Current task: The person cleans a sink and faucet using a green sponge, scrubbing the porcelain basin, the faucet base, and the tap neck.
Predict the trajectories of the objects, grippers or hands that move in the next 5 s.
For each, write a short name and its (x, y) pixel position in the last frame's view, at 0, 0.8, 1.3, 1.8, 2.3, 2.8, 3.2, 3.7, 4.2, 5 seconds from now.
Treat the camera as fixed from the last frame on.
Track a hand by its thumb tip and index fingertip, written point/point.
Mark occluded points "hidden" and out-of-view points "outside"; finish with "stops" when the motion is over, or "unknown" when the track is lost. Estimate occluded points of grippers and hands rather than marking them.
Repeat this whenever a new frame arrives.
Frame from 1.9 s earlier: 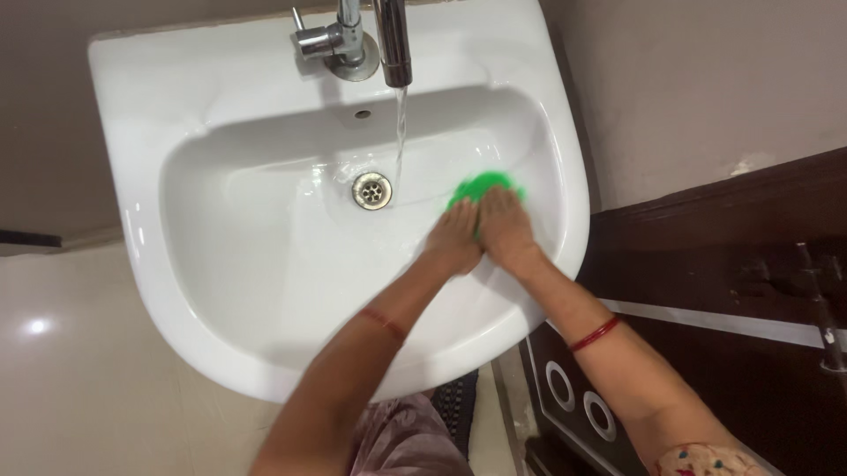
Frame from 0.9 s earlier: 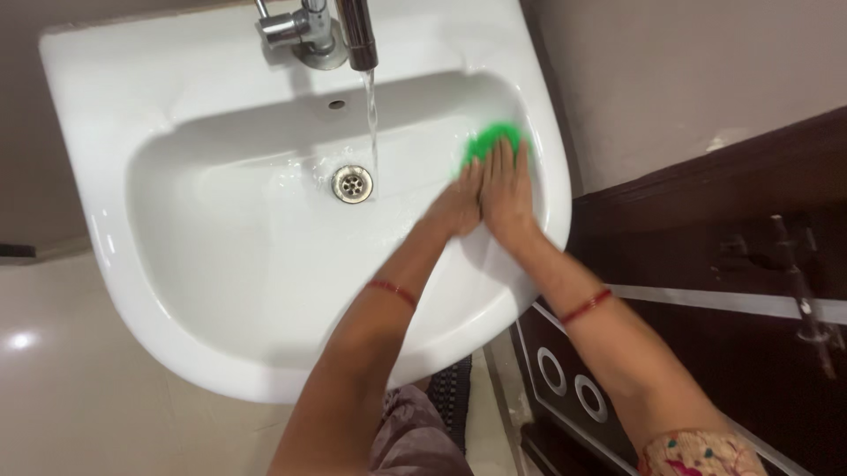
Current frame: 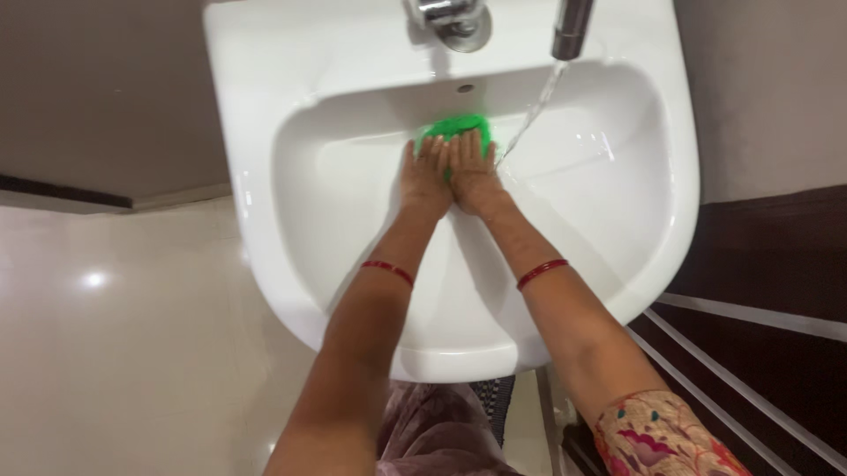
green scrub sponge: (454, 136) (457, 148) (447, 184) (527, 229) (420, 238) (384, 224) (378, 160) (471, 143) (405, 185) (465, 170)
left hand: (447, 180)/(449, 142) (454, 195)/(444, 156) (446, 229)/(437, 194) (510, 252)/(515, 230) (420, 268)/(411, 261) (401, 276)/(388, 243) (398, 224)/(385, 182) (480, 196)/(462, 149) (421, 241)/(407, 192) (456, 190)/(453, 174)
right hand: (458, 177)/(456, 134) (458, 197)/(451, 147) (467, 216)/(443, 183) (540, 255)/(545, 245) (444, 264)/(430, 244) (401, 263)/(392, 228) (397, 202)/(385, 160) (488, 175)/(476, 134) (419, 236)/(412, 187) (469, 202)/(480, 180)

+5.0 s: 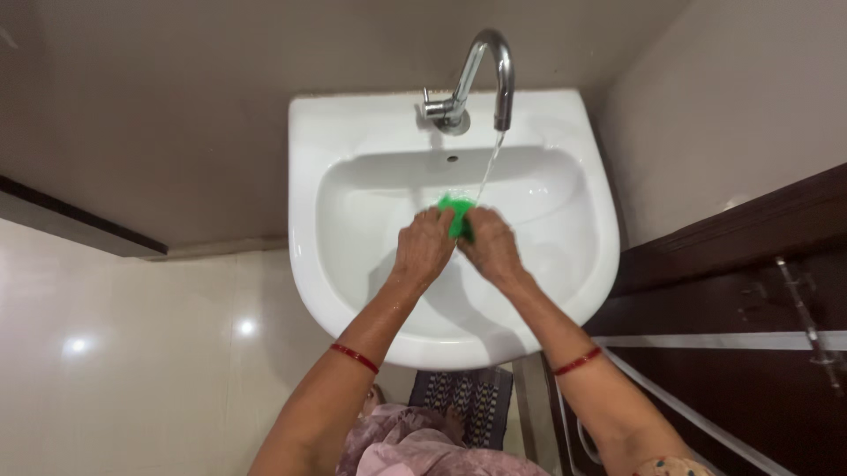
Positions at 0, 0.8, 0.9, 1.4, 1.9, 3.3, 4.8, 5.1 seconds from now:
green scrub sponge: (457, 216) (476, 32) (479, 22) (492, 71) (482, 30) (463, 40) (477, 44) (474, 42)
left hand: (449, 231)/(447, 219) (488, 61)/(464, 30) (490, 44)/(465, 15) (496, 119)/(482, 69) (489, 57)/(472, 34) (480, 75)/(471, 28) (489, 66)/(474, 49) (486, 71)/(469, 47)
right hand: (459, 241)/(468, 223) (487, 72)/(482, 32) (485, 56)/(482, 21) (491, 106)/(496, 63) (494, 55)/(483, 25) (457, 79)/(478, 36) (477, 64)/(477, 33) (469, 76)/(471, 34)

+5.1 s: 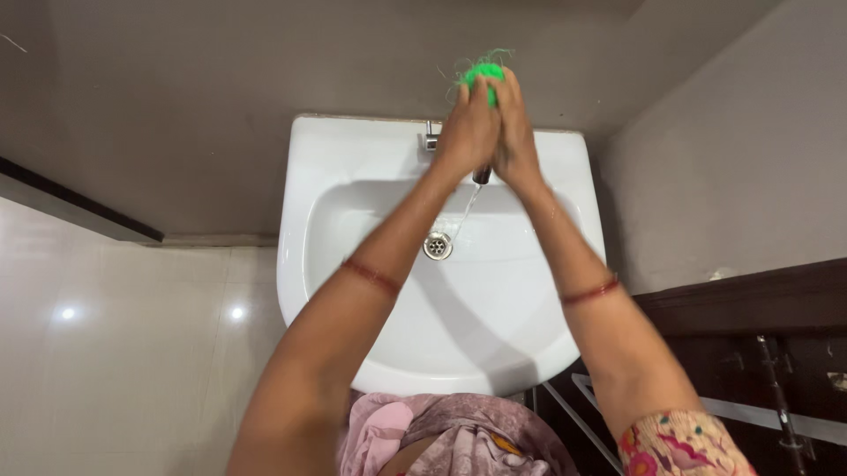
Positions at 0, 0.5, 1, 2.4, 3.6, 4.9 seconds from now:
green scrub sponge: (483, 82) (477, 75) (490, 91) (475, 129) (472, 126) (469, 135)
left hand: (492, 110)/(478, 85) (493, 89)/(490, 104) (495, 86)/(492, 91) (457, 141)/(470, 103) (467, 144)/(461, 120) (462, 162)/(460, 101)
right hand: (475, 114)/(481, 76) (486, 92)/(481, 72) (494, 97)/(480, 75) (470, 140)/(476, 112) (466, 131)/(477, 120) (467, 141)/(475, 133)

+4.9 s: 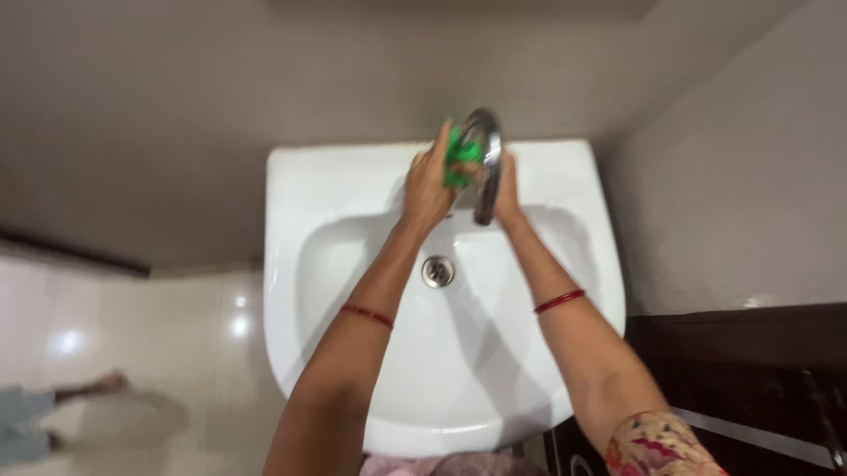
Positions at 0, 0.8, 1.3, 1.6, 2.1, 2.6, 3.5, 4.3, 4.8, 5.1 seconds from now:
green scrub sponge: (461, 156) (568, 258) (481, 338) (452, 341) (479, 318) (481, 288) (457, 278) (394, 322) (392, 342) (392, 316)
left hand: (455, 184)/(447, 122) (563, 267)/(555, 265) (503, 303)/(495, 307) (476, 306)/(464, 311) (453, 328)/(464, 322) (455, 311)/(470, 297) (442, 314)/(457, 276) (394, 347)/(396, 332) (383, 346)/(379, 342) (381, 309)/(385, 301)
right hand: (458, 162)/(466, 153) (556, 283)/(548, 266) (491, 349)/(489, 335) (447, 352)/(459, 352) (465, 343)/(466, 330) (464, 326)/(471, 301) (440, 315)/(452, 288) (388, 355)/(389, 345) (382, 359)/(395, 356) (392, 318)/(398, 314)

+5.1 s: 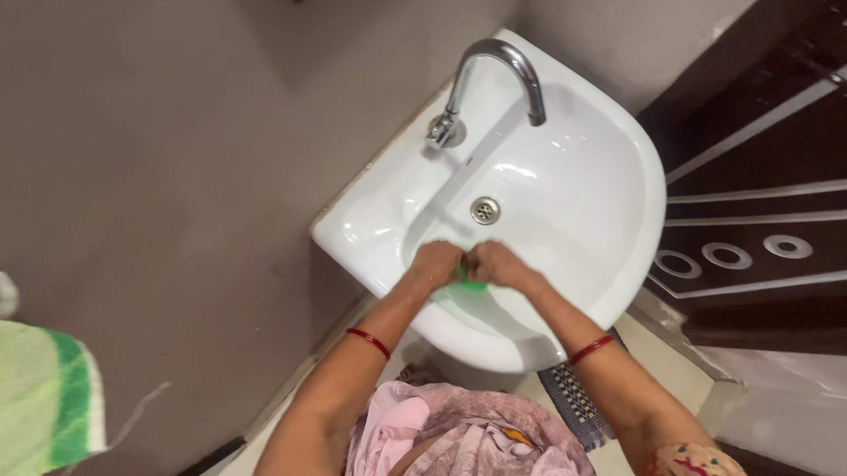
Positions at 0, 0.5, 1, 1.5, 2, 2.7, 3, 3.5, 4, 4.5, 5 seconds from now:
green scrub sponge: (468, 275) (387, 199) (399, 178) (432, 149) (440, 148) (442, 156) (442, 145) (431, 154) (415, 167) (406, 181) (442, 151)
left hand: (456, 276)/(455, 268) (404, 238)/(387, 208) (411, 214)/(394, 182) (427, 209)/(425, 148) (436, 198)/(434, 144) (431, 212)/(433, 153) (440, 204)/(436, 140) (434, 215)/(427, 148) (434, 212)/(410, 161) (411, 227)/(402, 179) (440, 200)/(439, 138)
right hand: (470, 276)/(472, 270) (408, 250)/(390, 204) (416, 222)/(399, 179) (441, 217)/(431, 164) (442, 219)/(433, 166) (445, 220)/(432, 169) (445, 206)/(433, 157) (447, 221)/(429, 166) (437, 225)/(415, 180) (422, 236)/(405, 181) (442, 223)/(446, 166)

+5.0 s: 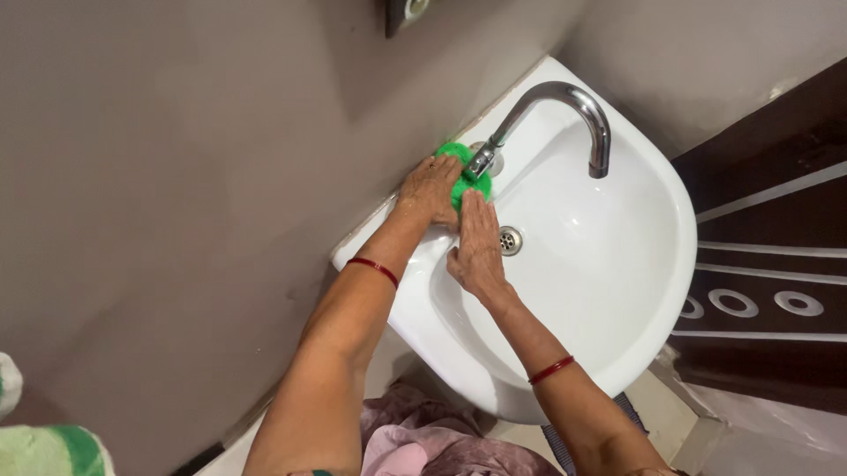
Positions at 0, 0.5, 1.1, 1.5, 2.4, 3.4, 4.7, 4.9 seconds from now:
green scrub sponge: (463, 176) (465, 182) (460, 183) (463, 180) (441, 195) (412, 195) (518, 128) (502, 130)
left hand: (456, 225)/(459, 160) (456, 241)/(458, 171) (457, 238)/(454, 174) (460, 239)/(457, 172) (447, 253)/(431, 186) (427, 224)/(404, 192) (525, 170)/(516, 122) (515, 174)/(503, 129)
right hand: (460, 250)/(471, 194) (461, 244)/(478, 187) (463, 250)/(464, 194) (469, 249)/(468, 194) (456, 259)/(446, 203) (439, 226)/(424, 200) (540, 169)/(522, 127) (509, 166)/(502, 147)

